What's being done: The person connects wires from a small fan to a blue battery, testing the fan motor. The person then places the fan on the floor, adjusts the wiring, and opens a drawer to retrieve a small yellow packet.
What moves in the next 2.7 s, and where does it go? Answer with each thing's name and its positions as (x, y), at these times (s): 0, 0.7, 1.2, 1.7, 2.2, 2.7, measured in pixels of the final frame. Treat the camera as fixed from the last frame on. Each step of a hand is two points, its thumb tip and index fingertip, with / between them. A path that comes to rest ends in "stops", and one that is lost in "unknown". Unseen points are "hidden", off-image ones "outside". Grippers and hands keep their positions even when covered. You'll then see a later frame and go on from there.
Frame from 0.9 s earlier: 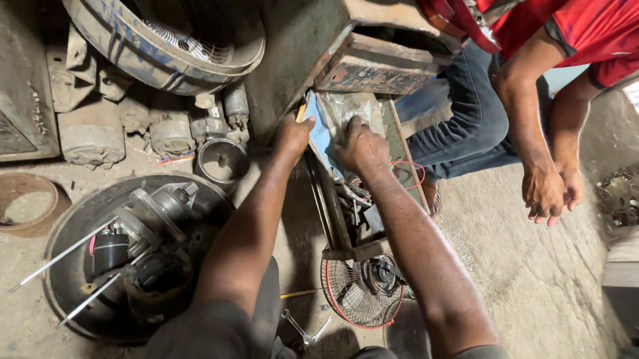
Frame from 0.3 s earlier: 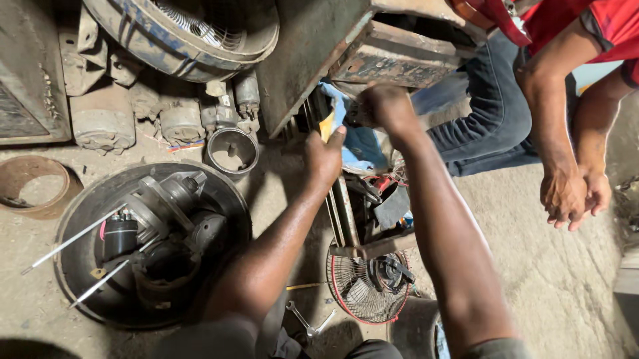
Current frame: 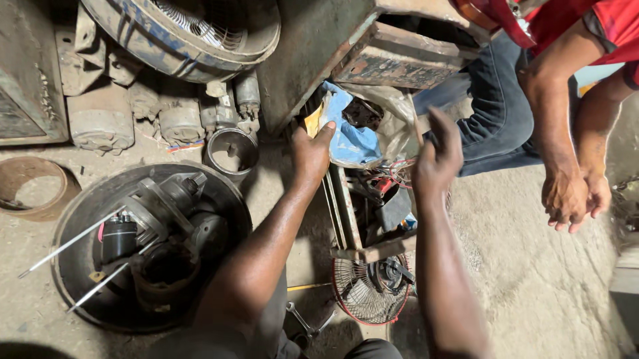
small yellow packet: (313, 122) (286, 184) (265, 188) (244, 206) (239, 205) (224, 243)
metal tool drawer: (373, 185) (373, 185) (377, 170) (384, 146) (359, 174) (359, 174)
blue plastic bag: (347, 132) (335, 113) (355, 104) (355, 104) hidden hidden
left hand: (332, 124)/(329, 120) (297, 180)/(291, 176) (278, 182)/(273, 188) (256, 197)/(254, 196) (247, 184)/(248, 181) (230, 242)/(228, 235)
right hand: (420, 140)/(426, 112) (332, 94)/(344, 85) (390, 255)/(409, 254) (356, 186)/(362, 184) (285, 268)/(287, 238) outside

